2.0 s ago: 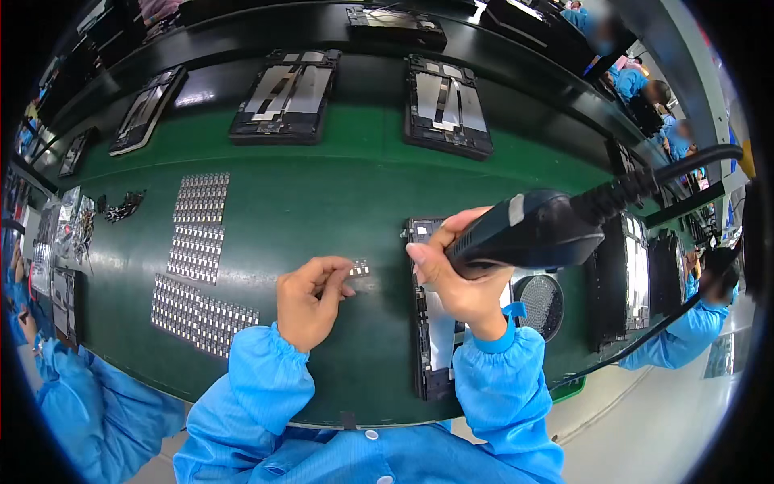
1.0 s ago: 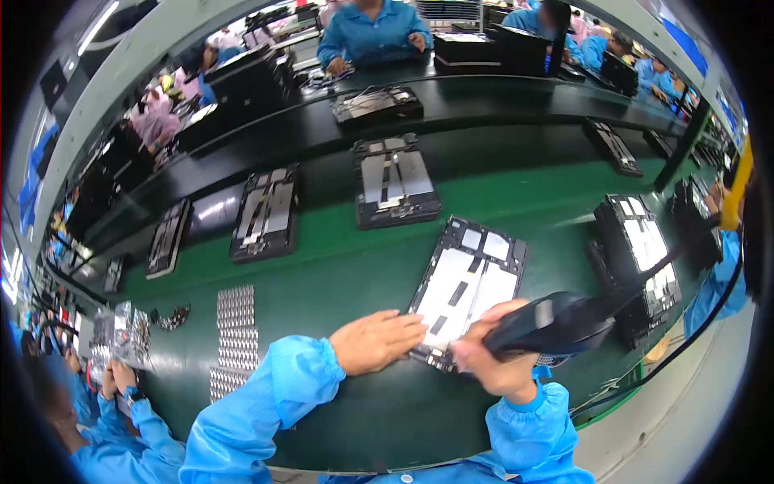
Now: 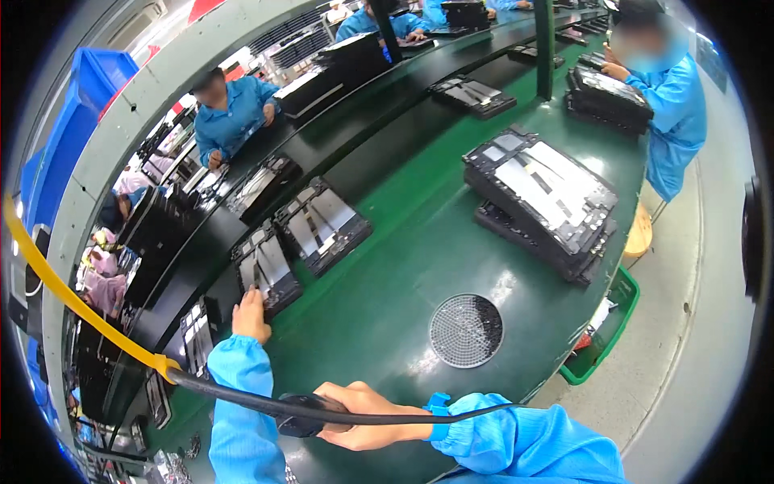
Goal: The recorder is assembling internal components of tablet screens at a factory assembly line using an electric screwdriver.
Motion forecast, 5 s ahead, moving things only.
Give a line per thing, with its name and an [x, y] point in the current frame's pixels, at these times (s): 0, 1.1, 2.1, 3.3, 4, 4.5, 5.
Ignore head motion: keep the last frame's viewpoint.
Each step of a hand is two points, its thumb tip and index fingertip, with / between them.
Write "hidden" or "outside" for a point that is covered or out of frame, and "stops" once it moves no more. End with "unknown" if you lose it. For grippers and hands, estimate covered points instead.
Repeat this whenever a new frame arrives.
black electric screwdriver: [308, 414] [496, 259] [542, 212] [543, 206] [527, 195] [518, 188] [540, 186]
tablet screen assembly: [266, 266] [363, 398] [388, 362] [388, 362] [388, 362] [388, 362] [422, 334]
round perforated screw tray: [466, 330] [466, 330] [473, 321] [458, 257] [449, 249] [495, 275] [495, 275]
left hand: [259, 323]/[256, 292] [354, 439]/[315, 412] [498, 353]/[484, 284] [486, 275]/[455, 220] [482, 252]/[438, 214] [460, 282]/[444, 288] [395, 359]/[377, 334]
right hand: [318, 430]/[315, 406] [437, 300]/[452, 273] [496, 227]/[510, 209] [500, 222]/[513, 202] [494, 214]/[503, 195] [490, 211]/[499, 192] [495, 214]/[506, 193]

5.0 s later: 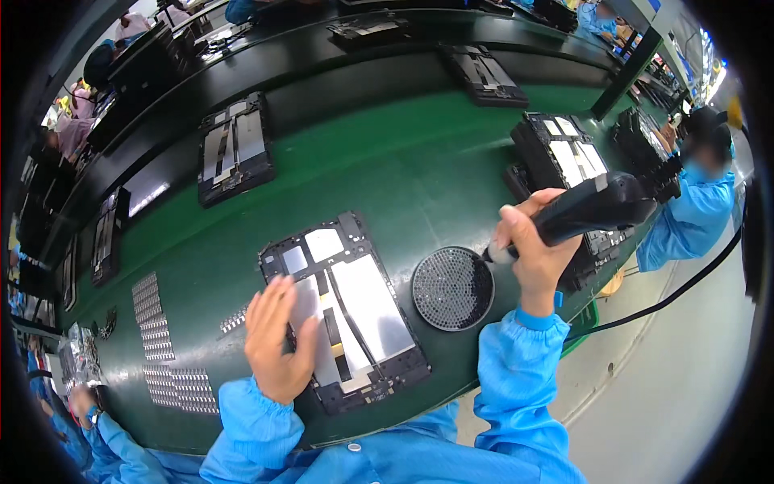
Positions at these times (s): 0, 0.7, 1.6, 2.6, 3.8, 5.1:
black electric screwdriver: [578, 213] [529, 199] [531, 241] [367, 217] [550, 225] [540, 200]
tablet screen assembly: [343, 312] [368, 304] [384, 304] stops
short strip of metal brackets: [235, 319] [235, 319] [235, 319] [235, 319] [286, 304] [270, 309]
left hand: [305, 321]/[292, 286] [331, 319]/[316, 277] [316, 312]/[316, 306] [337, 295]/[328, 302] [263, 329]/[247, 312] [255, 329]/[248, 324]
right hand: [506, 209]/[533, 192] [457, 216]/[477, 193] [442, 257]/[487, 208] [291, 275]/[301, 228] [466, 244]/[504, 208] [467, 216]/[489, 194]

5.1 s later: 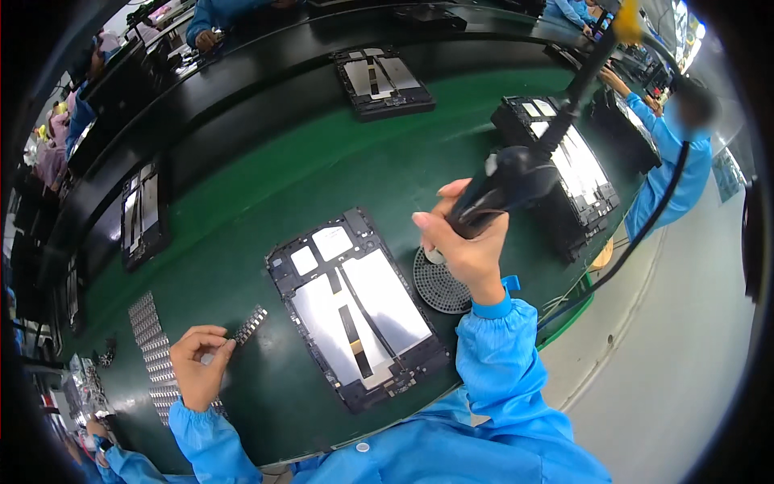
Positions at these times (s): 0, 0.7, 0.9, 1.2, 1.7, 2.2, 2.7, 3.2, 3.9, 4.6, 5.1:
black electric screwdriver: [496, 194] [328, 210] [317, 214] [314, 217] [316, 218] [284, 214] [282, 237] [287, 238] [401, 175] [389, 266] [403, 268]
tablet screen assembly: [354, 309] [354, 309] [354, 309] [354, 309] [354, 309] [354, 309] [354, 309] [354, 309] [356, 300] [189, 164] [132, 220]
tablet screen assembly: [381, 81] [381, 81] [381, 81] [381, 81] [381, 81] [381, 81] [381, 81] [381, 81] [381, 81] [381, 81] [292, 102]
short strip of metal brackets: [249, 325] [223, 313] [216, 325] [216, 325] [216, 325] [215, 314] hidden hidden [217, 320] stops
left hand: [235, 347]/[227, 343] [232, 323]/[230, 319] [251, 330]/[251, 326] [251, 331]/[257, 323] [251, 330]/[257, 321] [219, 320]/[219, 308] [217, 322]/[218, 309] [218, 322]/[221, 310] [392, 394]/[391, 378] [200, 221]/[200, 202] [281, 155]/[286, 129]
right hand: [421, 219]/[442, 193] [265, 279]/[270, 237] [262, 277]/[267, 239] [261, 278]/[268, 240] [262, 277]/[268, 239] [240, 275]/[245, 239] [241, 296]/[240, 261] [238, 299]/[237, 262] [438, 183]/[356, 124] [398, 300]/[350, 276] [414, 294]/[360, 272]

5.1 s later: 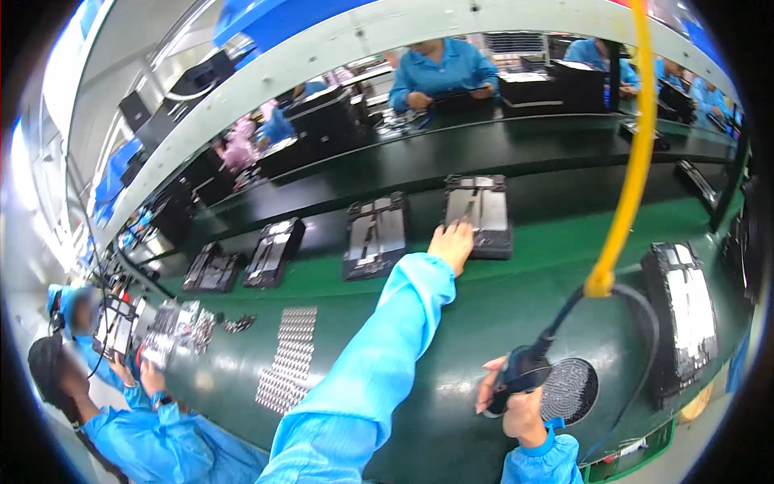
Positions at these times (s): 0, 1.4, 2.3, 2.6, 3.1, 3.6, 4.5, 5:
black electric screwdriver: [518, 375] [617, 319] [586, 351] [499, 338] [453, 317] [454, 317] [554, 335] [622, 328]
tablet screen assembly: [476, 215] [481, 376] [474, 382] stops
left hand: [457, 250]/[466, 229] [453, 445]/[460, 437] [429, 368]/[426, 365] [436, 363]/[433, 360] [437, 367]/[433, 366] [437, 365]/[431, 366] [395, 373]/[389, 359] [355, 380]/[349, 367]
right hand: [515, 396]/[487, 368] [624, 338]/[588, 312] [626, 379]/[557, 317] [526, 360]/[452, 316] [461, 340]/[421, 311] [465, 334]/[422, 310] [476, 350]/[511, 304] [565, 335]/[585, 320]

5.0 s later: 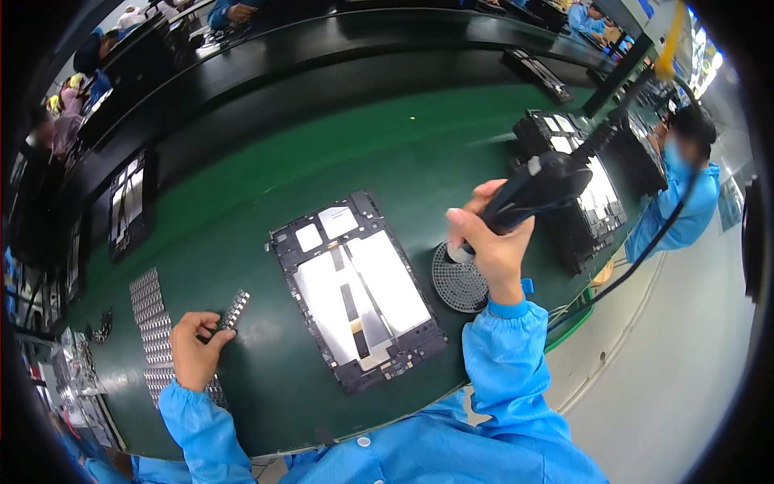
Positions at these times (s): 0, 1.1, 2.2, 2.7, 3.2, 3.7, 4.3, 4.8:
black electric screwdriver: [526, 197] [519, 200] [304, 190] [294, 188] [296, 203] [296, 201] [344, 397] [401, 422]
tablet screen assembly: [356, 290] [356, 290] [356, 290] [356, 290] [356, 290] [357, 292] [251, 119] [212, 138]
short strip of metal brackets: [235, 310] [241, 313] [227, 295] [217, 290] [214, 293] [211, 301] stops
left hand: [229, 336]/[216, 324] [233, 338]/[219, 332] [236, 305]/[230, 297] [223, 310]/[227, 295] [224, 314]/[228, 299] [376, 393]/[372, 374] [265, 168]/[263, 145] [573, 248]/[581, 203]
right hand: [453, 213]/[474, 192] [438, 223]/[464, 196] [252, 251]/[258, 218] [241, 247]/[251, 215] [240, 266]/[244, 233] [237, 265]/[244, 228] [354, 427]/[363, 396] outside/[440, 475]

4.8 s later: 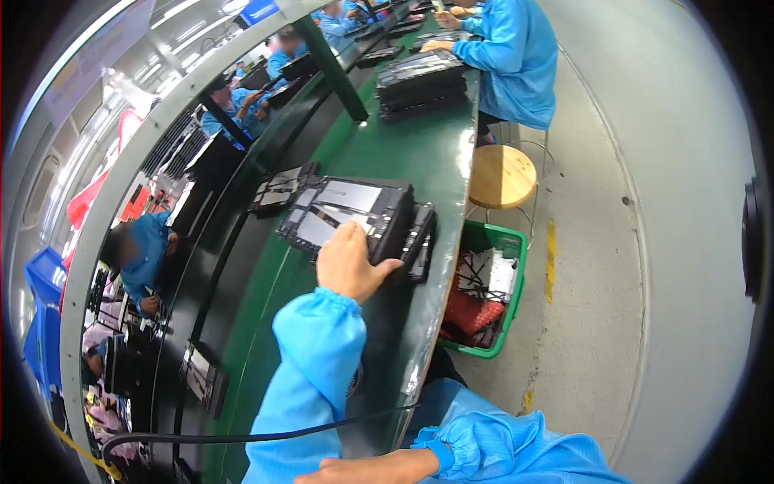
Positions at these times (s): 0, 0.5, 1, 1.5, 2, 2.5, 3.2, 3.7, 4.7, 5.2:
black electric screwdriver: [276, 478] [286, 481] [274, 329] [262, 363] [263, 328] [251, 336] [265, 335] [268, 336] [208, 431] [209, 434]
tablet screen assembly: [345, 215] [296, 211] [262, 427] [292, 445] [298, 436] [302, 435] [310, 435] stops
left hand: [395, 261]/[361, 230] [282, 251]/[271, 228] [277, 477]/[262, 458] [285, 479]/[268, 458] [302, 465]/[274, 448] [307, 464]/[275, 447] [285, 464]/[279, 460] [281, 468]/[274, 467] [283, 452]/[285, 452] [285, 452]/[284, 450]
right hand: outside outside [258, 391]/[262, 372] [260, 397]/[256, 383] [265, 363]/[257, 342] [253, 373]/[247, 354] [264, 373]/[258, 354] [266, 375]/[260, 356] [233, 461]/[213, 440] [236, 461]/[216, 445]

